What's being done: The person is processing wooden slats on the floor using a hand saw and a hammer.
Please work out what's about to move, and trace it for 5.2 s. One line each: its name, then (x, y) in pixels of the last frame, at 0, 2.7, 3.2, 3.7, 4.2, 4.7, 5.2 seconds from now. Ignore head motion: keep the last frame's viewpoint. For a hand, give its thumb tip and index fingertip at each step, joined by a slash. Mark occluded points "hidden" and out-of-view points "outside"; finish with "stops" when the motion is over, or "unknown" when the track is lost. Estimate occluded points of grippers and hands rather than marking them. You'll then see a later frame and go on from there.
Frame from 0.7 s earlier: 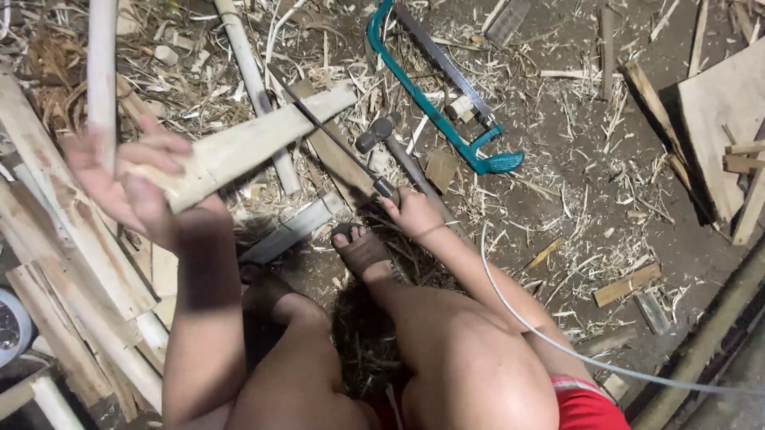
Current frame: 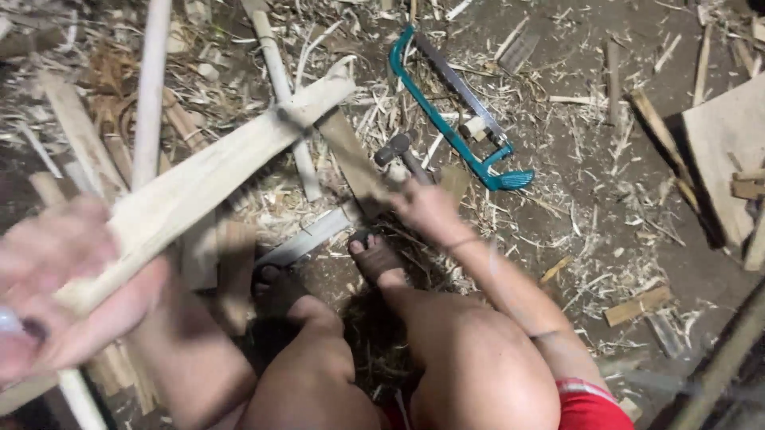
long-handled curved machete: (380, 191) outside outside outside (351, 195) (377, 190) (370, 197)
long pale wooden slat: (179, 203) (206, 183) stops
short tan wooden slat: hidden (51, 369) (51, 369) (51, 369) (51, 369) (52, 340) (40, 337)
left hand: (1, 350)/(54, 296) (125, 391)/(136, 391) (150, 399)/(140, 407) (162, 401)/(151, 407) (141, 391)/(149, 385) (125, 343)/(108, 345) (96, 353)/(97, 363)

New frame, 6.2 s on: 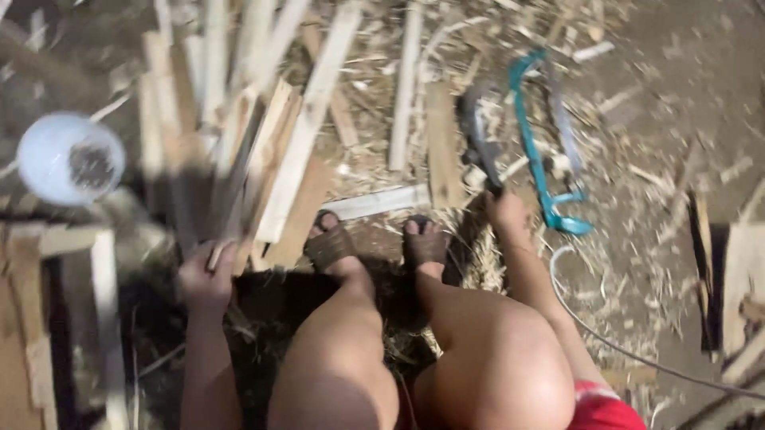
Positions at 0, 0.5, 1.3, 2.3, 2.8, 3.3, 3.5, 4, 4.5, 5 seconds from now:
long-handled curved machete: (495, 185) (515, 181) (568, 191) (561, 188) (547, 185) (574, 178) (562, 181) (557, 182) (549, 185) (559, 189)
short tan wooden slat: (253, 173) (425, 147) (489, 133) (497, 134) (499, 133) (491, 131) (489, 133) (481, 136) (484, 137) (507, 137)
left hand: (235, 247)/(230, 250) (381, 176)/(365, 167) (449, 129)/(430, 126) (448, 126)/(430, 129) (453, 125)/(436, 127) (448, 122)/(435, 125) (444, 118)/(431, 122) (439, 121)/(424, 123) (437, 124)/(422, 126) (465, 130)/(446, 133)
right hand: (489, 195)/(500, 191) (487, 191)/(502, 194) (493, 197)/(492, 205) (490, 199)/(501, 199) (487, 196)/(497, 196) (495, 190)/(504, 193) (494, 194)/(503, 197) stops

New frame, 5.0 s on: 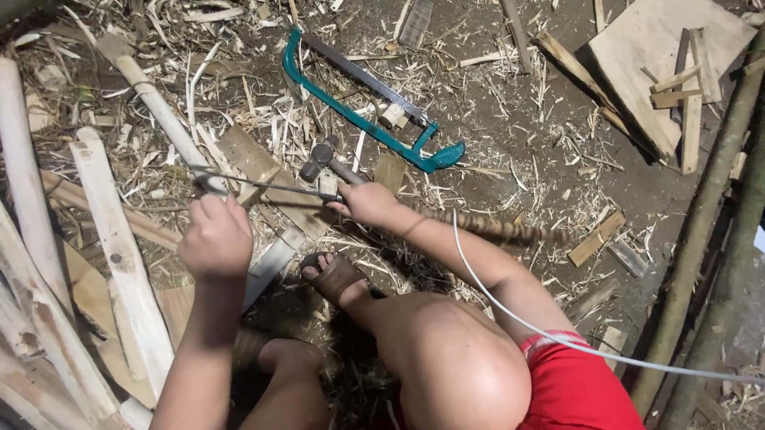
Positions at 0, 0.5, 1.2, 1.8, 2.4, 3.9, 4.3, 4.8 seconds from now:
long-handled curved machete: (335, 198) (344, 197) (339, 205) (352, 194) (340, 201) (336, 203) (342, 195) (337, 197)
left hand: (232, 195)/(218, 211) (227, 199)/(218, 215) (217, 200)/(212, 215) (229, 204)/(220, 218) (229, 200)/(223, 212) (234, 207)/(229, 218) (227, 206)/(222, 215) (230, 197)/(224, 211)

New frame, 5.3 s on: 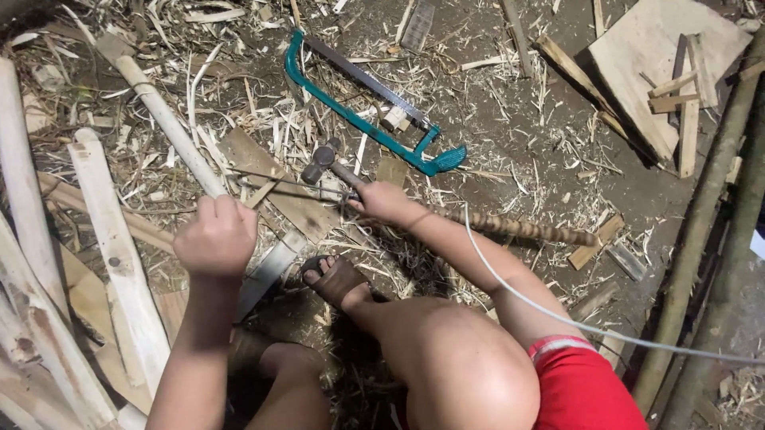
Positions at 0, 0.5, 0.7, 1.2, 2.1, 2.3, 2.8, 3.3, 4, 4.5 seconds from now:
long-handled curved machete: (349, 196) (346, 197) (337, 202) (359, 199) (338, 204) (339, 198) (336, 201) (333, 219) (332, 212) (343, 183)
short tan wooden slat: (256, 197) (254, 195) (254, 191) (264, 200) (255, 199) (248, 203) (240, 207) (233, 220) (232, 215) (231, 198)
left hand: (234, 205)/(229, 218) (233, 201)/(228, 212) (233, 197)/(227, 209) (239, 207)/(233, 219) (230, 206)/(224, 220) (226, 211)/(221, 223) (230, 206)/(220, 220) (234, 239)/(227, 229) (226, 255)/(222, 244) (225, 262)/(216, 241)
right hand: (340, 209)/(357, 202) (344, 211)/(358, 199) (339, 211)/(354, 204) (350, 209)/(363, 198) (334, 214)/(347, 199) (334, 211)/(351, 201) (331, 213)/(348, 200) (338, 222)/(349, 213) (326, 216)/(337, 194) (336, 199)/(353, 188)

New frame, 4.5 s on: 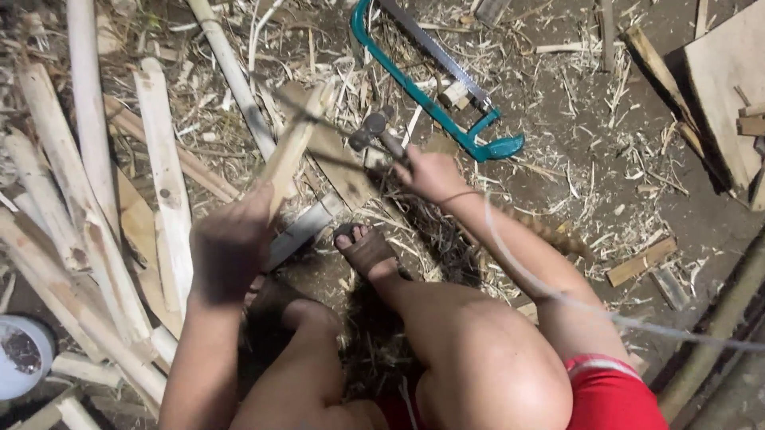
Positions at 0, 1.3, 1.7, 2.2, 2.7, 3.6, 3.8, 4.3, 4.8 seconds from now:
long-handled curved machete: (397, 155) (391, 153) (413, 146) (389, 168) (356, 197) (367, 198) (368, 201) (367, 193) (363, 197)
short tan wooden slat: (290, 149) (287, 172) (292, 158) (274, 181) (276, 182) (282, 179) (279, 174) (287, 170) (289, 165)
left hand: (274, 211)/(269, 189) (284, 208)/(270, 196) (279, 212)/(263, 196) (255, 198)/(255, 194) (247, 195)/(242, 198) (275, 189)/(271, 185) (275, 181)/(270, 176) (275, 175)/(267, 172) (263, 163)/(265, 170)
right hand: (387, 170)/(406, 162) (391, 167)/(406, 151) (409, 153)/(426, 152) (383, 172)/(397, 176) (357, 202)/(368, 197) (368, 202)/(385, 198) (368, 205)/(384, 200) (364, 198)/(383, 196) (358, 204)/(378, 199)

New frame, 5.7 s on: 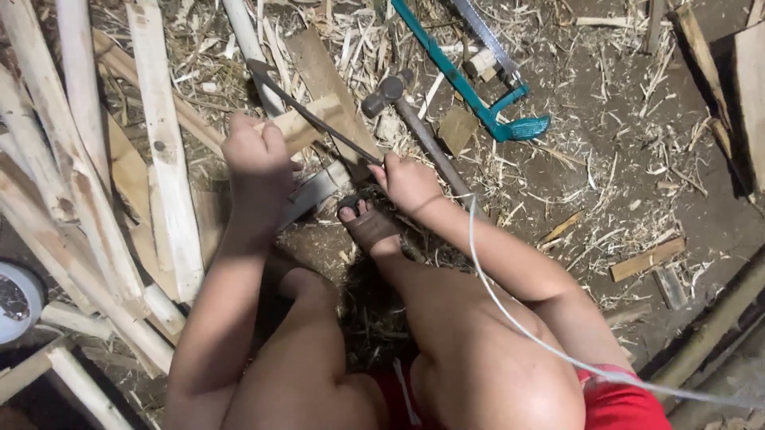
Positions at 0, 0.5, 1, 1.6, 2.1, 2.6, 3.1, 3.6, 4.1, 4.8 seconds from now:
long-handled curved machete: (379, 164) (377, 167) (382, 163) (384, 160) (381, 158) (381, 149) (391, 152) (389, 141) (385, 147) (366, 146)
short tan wooden slat: (298, 127) (298, 123) (303, 123) (297, 105) (299, 104) (303, 100) (304, 105) (300, 102) (291, 112) (261, 108)
left hand: (271, 124)/(273, 131) (289, 116)/(280, 129) (280, 128)/(284, 129) (272, 101)/(270, 108) (270, 96)/(266, 101) (274, 99)/(272, 104) (287, 105)/(277, 108) (279, 101)/(269, 98) (258, 115)/(261, 116) (217, 123)/(227, 122)
right hand: (373, 169)/(392, 166) (374, 170)/(394, 165) (379, 170)/(398, 171) (377, 164)/(398, 162) (376, 161)/(397, 159) (377, 154)/(398, 153) (385, 157)/(405, 158) (385, 147)/(404, 147) (382, 154)/(399, 156) (364, 155)/(383, 151)

